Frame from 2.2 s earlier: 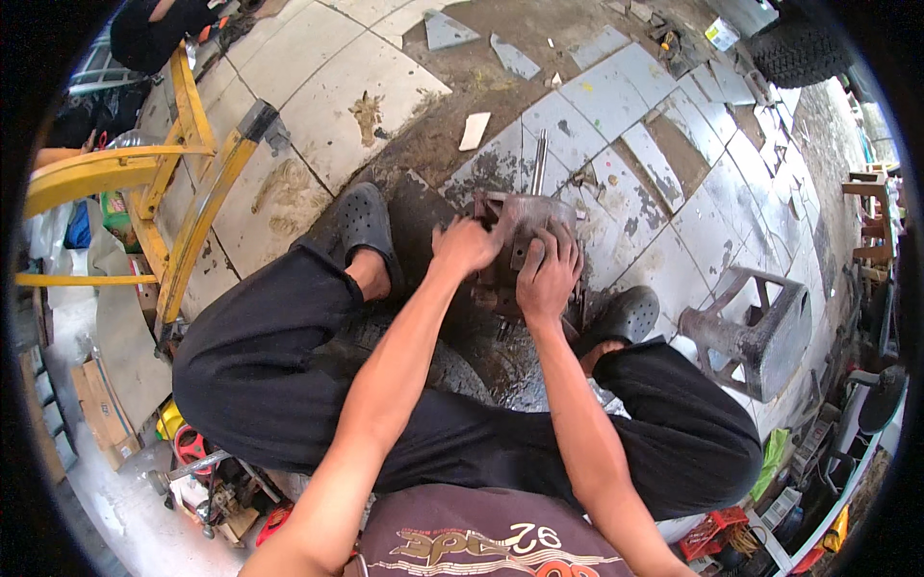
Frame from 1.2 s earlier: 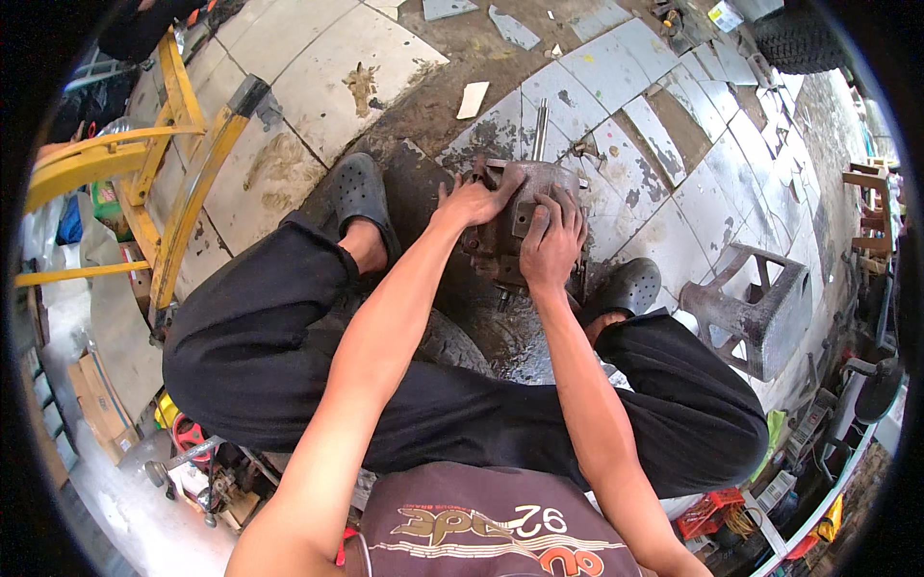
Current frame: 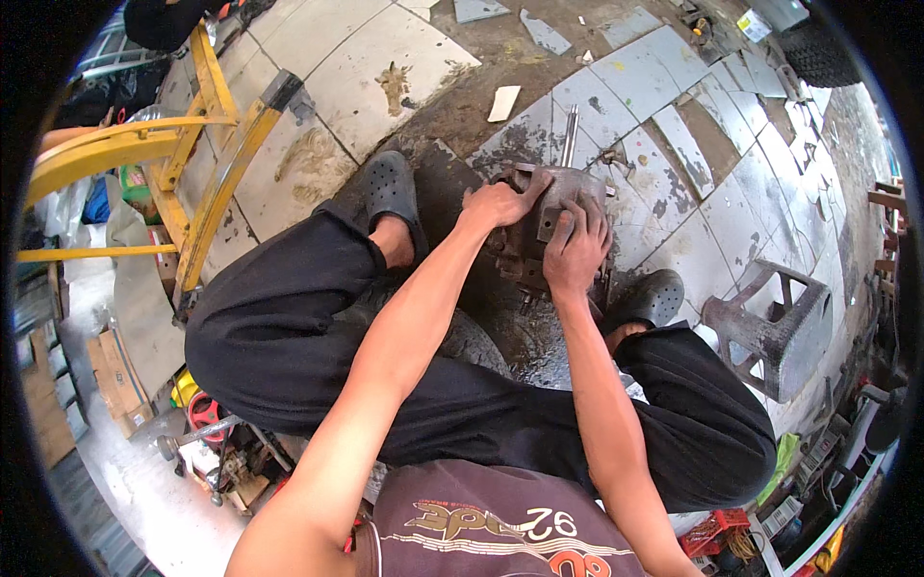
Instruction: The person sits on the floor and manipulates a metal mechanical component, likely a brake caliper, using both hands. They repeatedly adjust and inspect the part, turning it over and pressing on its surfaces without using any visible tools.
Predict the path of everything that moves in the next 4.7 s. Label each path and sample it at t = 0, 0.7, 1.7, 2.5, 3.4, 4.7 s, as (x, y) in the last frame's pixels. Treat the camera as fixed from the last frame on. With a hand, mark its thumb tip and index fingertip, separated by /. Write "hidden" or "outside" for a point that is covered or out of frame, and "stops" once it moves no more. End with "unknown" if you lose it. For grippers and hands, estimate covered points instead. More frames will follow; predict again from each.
left hand: (548, 188)/(508, 202) (555, 200)/(512, 181) (551, 188)/(511, 193) (548, 187)/(502, 201) (550, 208)/(510, 170) (546, 190)/(507, 166)

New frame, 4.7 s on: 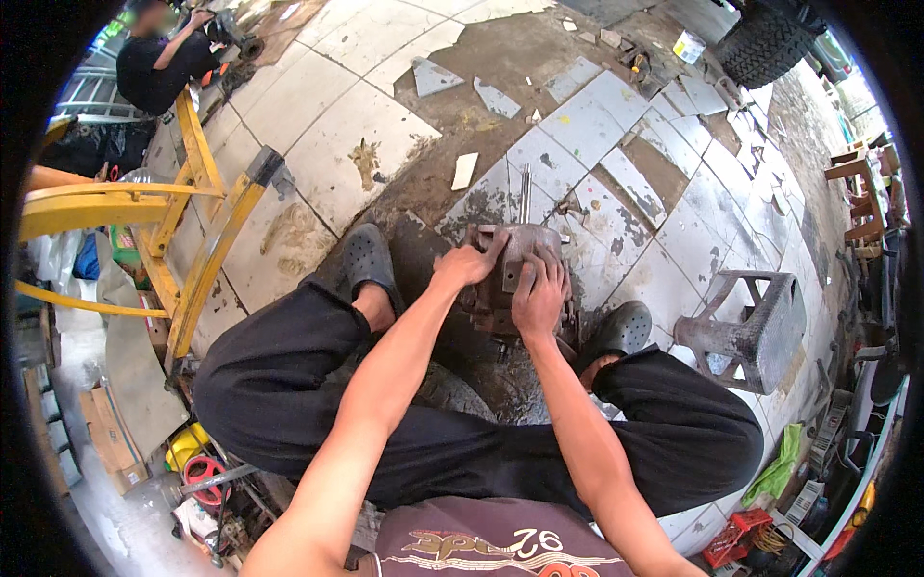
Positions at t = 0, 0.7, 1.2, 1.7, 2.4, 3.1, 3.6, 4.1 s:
cast metal gearbox housing with shaft: (517, 278) (514, 283) (518, 278) (516, 301) (519, 289) stops
brown piece of sandpaper: (484, 244) (478, 250) (414, 249) (503, 262) (516, 272) (527, 258) (487, 260) (456, 285)
left hand: (502, 249)/(466, 232) (498, 244)/(464, 269) (413, 245)/(408, 252) (472, 245)/(496, 248) (468, 240)/(489, 237) (476, 256)/(517, 249) (478, 268)/(477, 258) (463, 288)/(457, 286)
right hand: (526, 266)/(529, 257) (525, 268)/(527, 258) (551, 264)/(552, 256) (559, 251)/(538, 257) (555, 268)/(547, 260) (564, 265)/(560, 245) (518, 277)/(516, 276) (453, 329)/(462, 288)

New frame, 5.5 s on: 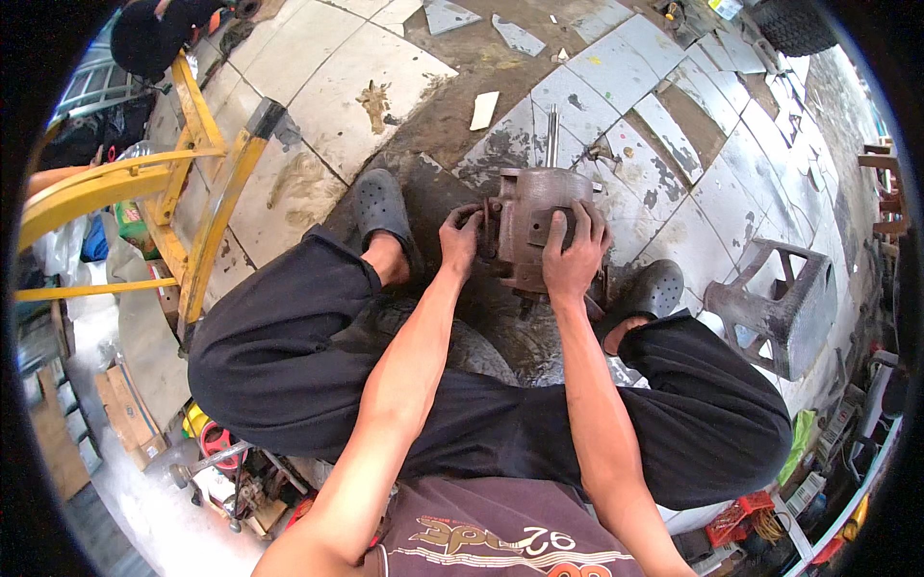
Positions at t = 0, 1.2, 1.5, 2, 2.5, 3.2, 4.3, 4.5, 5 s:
brown piece of sandpaper: (478, 224) (488, 214) (489, 212) (456, 212) (476, 213) (473, 215) (483, 212) stops
left hand: (483, 212)/(479, 209) (488, 201)/(483, 196) (488, 201)/(484, 197) (463, 201)/(457, 205) (482, 206)/(473, 200) (480, 211)/(475, 205) (487, 202)/(484, 197) (484, 200)/(479, 193) (486, 199)/(484, 200)

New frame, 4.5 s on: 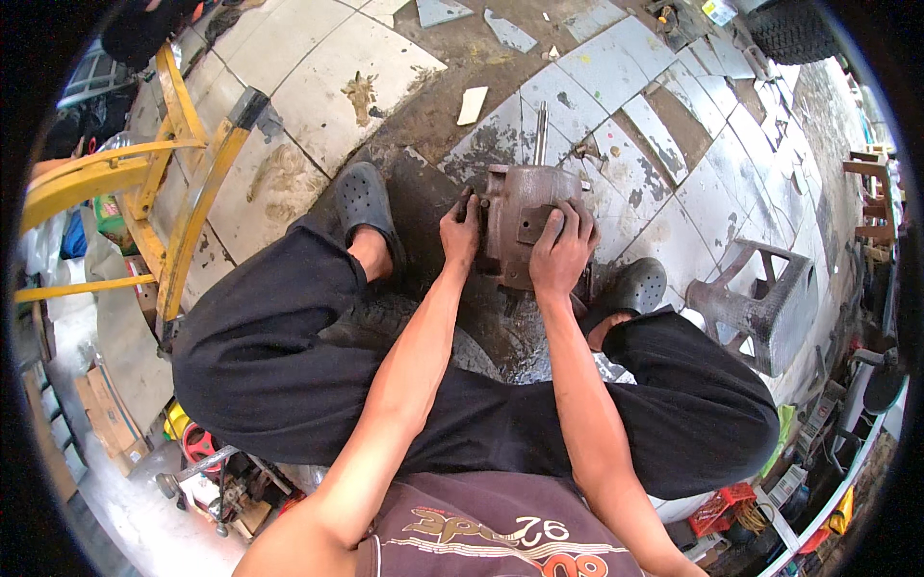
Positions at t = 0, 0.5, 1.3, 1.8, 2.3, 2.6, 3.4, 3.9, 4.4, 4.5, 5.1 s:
brown piece of sandpaper: (471, 206) (470, 211) (473, 198) (478, 189) (475, 192) (475, 189) (471, 198) (436, 196) (439, 193) (438, 192) (445, 185)
left hand: (473, 196)/(468, 189) (475, 195)/(473, 196) (482, 189)/(479, 197) (486, 181)/(483, 188) (483, 180)/(477, 190) (485, 179)/(481, 181) (480, 188)/(472, 188) (443, 181)/(441, 197) (454, 193)/(444, 188) (448, 190)/(441, 187) (464, 194)/(456, 189)

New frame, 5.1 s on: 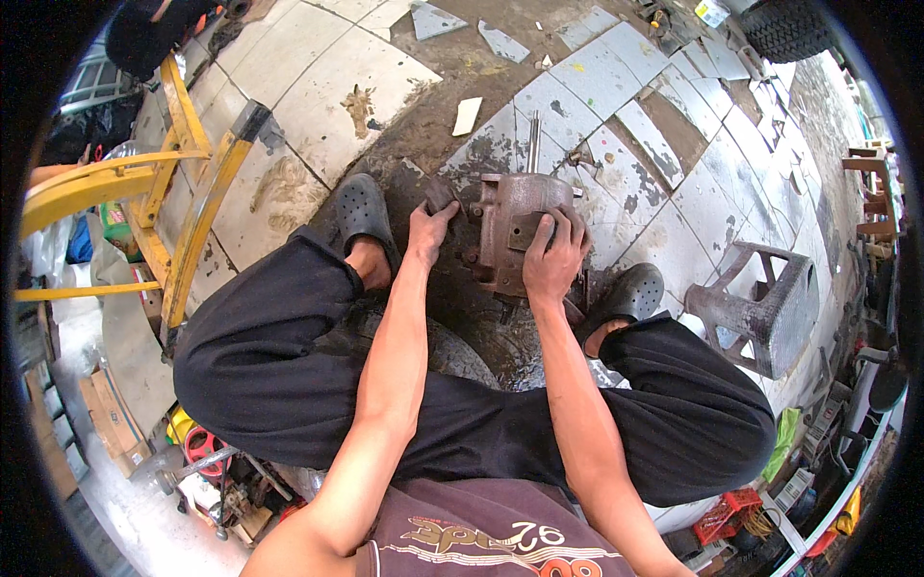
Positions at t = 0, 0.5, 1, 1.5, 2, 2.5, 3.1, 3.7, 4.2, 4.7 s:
brown piece of sandpaper: (439, 195) (455, 200) (464, 195) (463, 205) (472, 206) (470, 200) (466, 200) (458, 201) (462, 200) (470, 200)
left hand: (457, 203)/(450, 199) (470, 209)/(459, 197) (477, 199)/(472, 202) (476, 204)/(471, 209) (482, 201)/(467, 210) (479, 202)/(469, 203) (477, 197)/(463, 203) (469, 194)/(461, 201) (476, 198)/(462, 203) (476, 203)/(462, 208)

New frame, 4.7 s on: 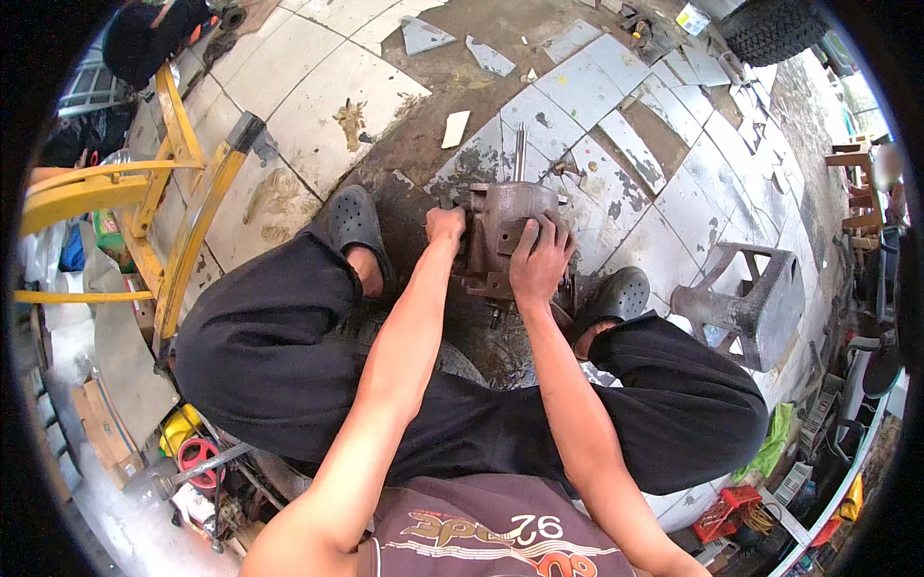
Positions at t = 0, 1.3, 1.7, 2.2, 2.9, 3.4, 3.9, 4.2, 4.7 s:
brown piece of sandpaper: (453, 209) (445, 203) (452, 211) (441, 199) (450, 201) (422, 215) (429, 225) (429, 213) (436, 217)
left hand: (460, 211)/(446, 217) (455, 205)/(446, 205) (466, 208)/(462, 206) (458, 196)/(440, 197) (466, 199)/(446, 200) (438, 212)/(435, 210) (446, 223)/(442, 220) (441, 215)/(433, 207) (448, 220)/(441, 210)

